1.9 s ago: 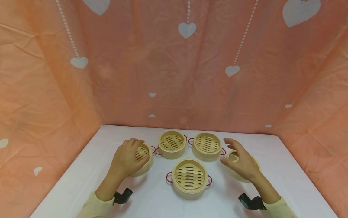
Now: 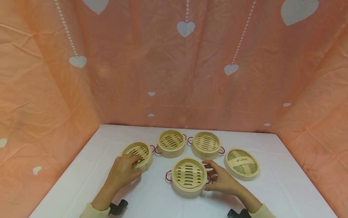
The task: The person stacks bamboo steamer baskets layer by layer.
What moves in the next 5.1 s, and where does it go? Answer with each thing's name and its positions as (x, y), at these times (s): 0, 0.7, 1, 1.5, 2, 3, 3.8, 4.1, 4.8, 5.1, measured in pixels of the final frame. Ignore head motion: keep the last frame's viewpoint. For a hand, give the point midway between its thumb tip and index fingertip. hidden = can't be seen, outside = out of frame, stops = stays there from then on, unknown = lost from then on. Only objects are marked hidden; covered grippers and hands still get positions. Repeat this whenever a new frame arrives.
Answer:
bamboo steamer basket with red handles: (137, 157) (137, 157) (137, 156) (137, 157) (137, 155) (142, 149) (150, 149) (153, 149) (165, 152) (171, 154)
left hand: (138, 165) (138, 165) (138, 165) (137, 164) (137, 163) (143, 161) (150, 163) (152, 164) (164, 167) (170, 169)

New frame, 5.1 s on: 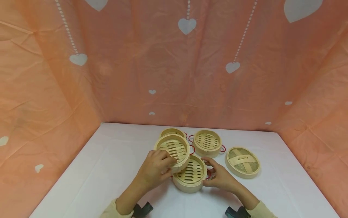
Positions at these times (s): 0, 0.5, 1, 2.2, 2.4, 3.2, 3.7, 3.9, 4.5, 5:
bamboo steamer basket with red handles: (172, 153) (180, 157) (185, 159) (190, 164) stops
left hand: (172, 167) (178, 171) (182, 174) (186, 179) (186, 179) (187, 180) (187, 180) (187, 180) (187, 180) (175, 163)

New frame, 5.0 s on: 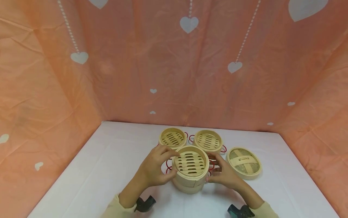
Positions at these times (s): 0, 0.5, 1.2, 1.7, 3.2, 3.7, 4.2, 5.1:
left hand: (175, 163) (163, 146) (166, 145) (165, 145) (170, 147) (169, 149) (169, 149) (164, 147)

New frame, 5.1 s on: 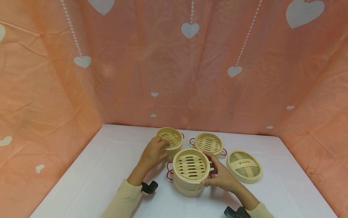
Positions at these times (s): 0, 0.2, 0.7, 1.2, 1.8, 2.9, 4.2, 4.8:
bamboo steamer basket with red handles: (169, 140) (170, 139) (170, 135) (174, 135) (181, 137) (188, 151) (192, 157) (193, 158)
left hand: (165, 150) (165, 148) (166, 144) (169, 146) (174, 150) (179, 163) (182, 171) (184, 171)

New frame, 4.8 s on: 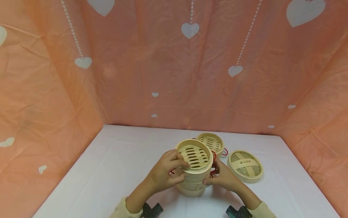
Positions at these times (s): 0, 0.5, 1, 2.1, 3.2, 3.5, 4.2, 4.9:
bamboo steamer basket with red handles: (210, 144) (210, 144) (210, 144) (210, 144) (209, 143) (209, 142) (210, 141) (213, 137)
left hand: (185, 171) (186, 171) (177, 156) (182, 158) stops
right hand: (202, 167) (202, 166) (214, 169) (212, 154) (206, 154) (205, 154) (207, 151) (212, 145)

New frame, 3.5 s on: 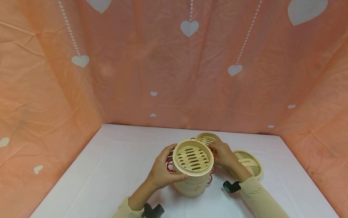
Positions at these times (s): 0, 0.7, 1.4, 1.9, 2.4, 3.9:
bamboo steamer basket with red handles: (208, 142) (210, 141) (213, 137) (215, 132) (213, 127) (195, 143)
right hand: (204, 154) (206, 151) (212, 145) (215, 139) (215, 136) (202, 155)

